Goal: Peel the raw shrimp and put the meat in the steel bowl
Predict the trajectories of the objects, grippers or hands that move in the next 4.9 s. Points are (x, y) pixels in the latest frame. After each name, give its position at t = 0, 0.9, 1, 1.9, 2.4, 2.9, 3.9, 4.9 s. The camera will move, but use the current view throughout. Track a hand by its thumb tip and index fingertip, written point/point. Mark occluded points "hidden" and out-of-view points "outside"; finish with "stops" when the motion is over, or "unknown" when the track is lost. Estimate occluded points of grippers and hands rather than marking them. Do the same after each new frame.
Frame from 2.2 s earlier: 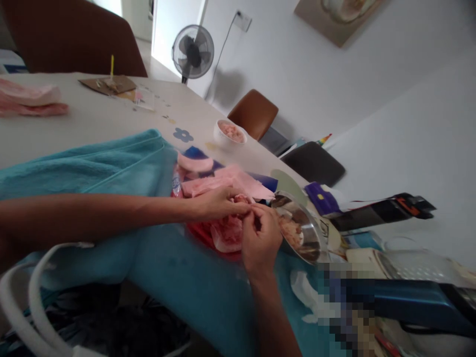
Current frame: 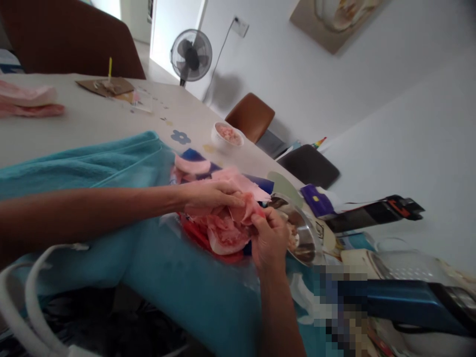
left hand: (250, 207)/(246, 212) (250, 216)/(234, 222) unknown
right hand: (252, 214)/(253, 221) (254, 214)/(253, 203) (249, 215)/(247, 206) (260, 213)/(262, 208) (297, 215)/(299, 210) (301, 219)/(313, 210) (248, 226)/(244, 214) (252, 215)/(250, 212)

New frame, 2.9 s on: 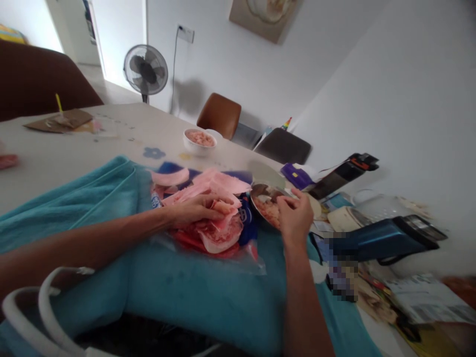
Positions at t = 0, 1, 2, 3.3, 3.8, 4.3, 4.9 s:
left hand: (227, 219)/(230, 211) (212, 216)/(232, 196) (230, 209)/(219, 212) (229, 200)/(228, 207) (229, 197)/(226, 204) (229, 197)/(224, 206) (231, 201)/(227, 208)
right hand: (280, 198)/(288, 188) (232, 219)/(227, 210) (234, 208)/(233, 206) (224, 208)/(227, 204) (224, 210)/(226, 207) (242, 201)/(243, 194) (227, 210)/(230, 202)

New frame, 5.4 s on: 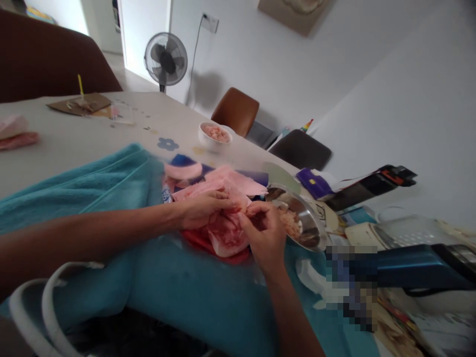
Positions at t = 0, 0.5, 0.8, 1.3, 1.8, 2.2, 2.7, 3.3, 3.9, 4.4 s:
left hand: (243, 204)/(239, 208) (247, 207)/(244, 213) (246, 206)/(241, 211) (245, 206)/(239, 211) (246, 206)/(244, 218) (245, 208)/(244, 217) (243, 207)/(243, 214) (239, 222)/(233, 221) (243, 214)/(235, 219) (236, 214)/(235, 211)
right hand: (241, 213)/(249, 215) (237, 215)/(244, 212) (236, 216)/(245, 217) (237, 216)/(241, 213) (245, 209)/(246, 212) (251, 205)/(251, 212) (260, 204)/(254, 208) (250, 205)/(248, 213) (296, 201)/(298, 201) (300, 206)/(305, 197)

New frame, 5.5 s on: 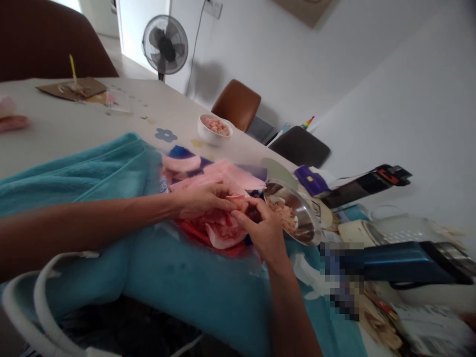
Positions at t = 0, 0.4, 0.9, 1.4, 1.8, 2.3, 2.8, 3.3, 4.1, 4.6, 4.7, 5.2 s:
pink raw shrimp piece: (237, 205) (237, 205) (238, 211) (235, 204) (234, 210) (235, 209) (229, 214) (229, 211) (229, 212) (233, 210) stops
left hand: (243, 209)/(239, 204) (243, 205)/(240, 205) (240, 205)/(239, 202) (245, 202)/(239, 205) (247, 204)/(240, 208) (241, 199)/(244, 201) (242, 204)/(244, 214) (239, 200)/(241, 207) (239, 205)/(245, 215) (240, 204)/(239, 208) (238, 206)/(236, 207) (236, 213)/(237, 209)
right hand: (234, 210)/(238, 205) (240, 209)/(244, 210) (244, 209)/(250, 215) (234, 209)/(240, 209) (236, 211)/(241, 210) (242, 206)/(244, 207) (240, 209)/(242, 213) (240, 203)/(240, 208) (245, 210)/(247, 212) (299, 198)/(298, 197) (296, 200)/(294, 199) (301, 203)/(303, 194)

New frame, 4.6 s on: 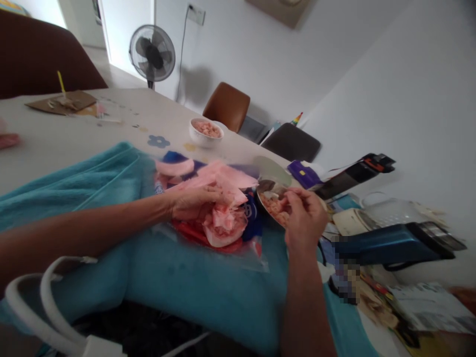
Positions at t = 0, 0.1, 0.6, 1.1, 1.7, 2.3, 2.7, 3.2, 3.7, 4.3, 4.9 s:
left hand: (233, 202)/(232, 206) (231, 204)/(230, 205) (230, 211)/(230, 207) (233, 210)/(232, 203) (231, 208)/(231, 202) (230, 204)/(231, 201) (234, 212)/(224, 211) (232, 212)/(229, 206) (234, 213)/(235, 207) (235, 212)/(235, 207) (232, 206)/(232, 203)
right hand: (288, 192)/(287, 191) (287, 194)/(285, 193) (292, 197)/(294, 188) (287, 191)/(282, 188) (234, 206)/(236, 205) (237, 204)/(240, 204) (237, 206)/(241, 212) (279, 192)/(281, 193) (287, 200)/(295, 186) (250, 203)/(250, 191) (237, 206)/(237, 206)

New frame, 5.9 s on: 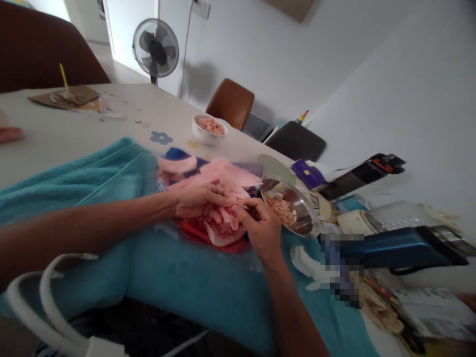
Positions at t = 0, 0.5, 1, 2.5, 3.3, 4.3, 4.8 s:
right hand: (234, 206)/(235, 206) (242, 207)/(242, 197) (252, 200)/(250, 205) (282, 190)/(262, 183) (254, 198)/(253, 193) (234, 209)/(235, 208) (240, 205)/(243, 213)

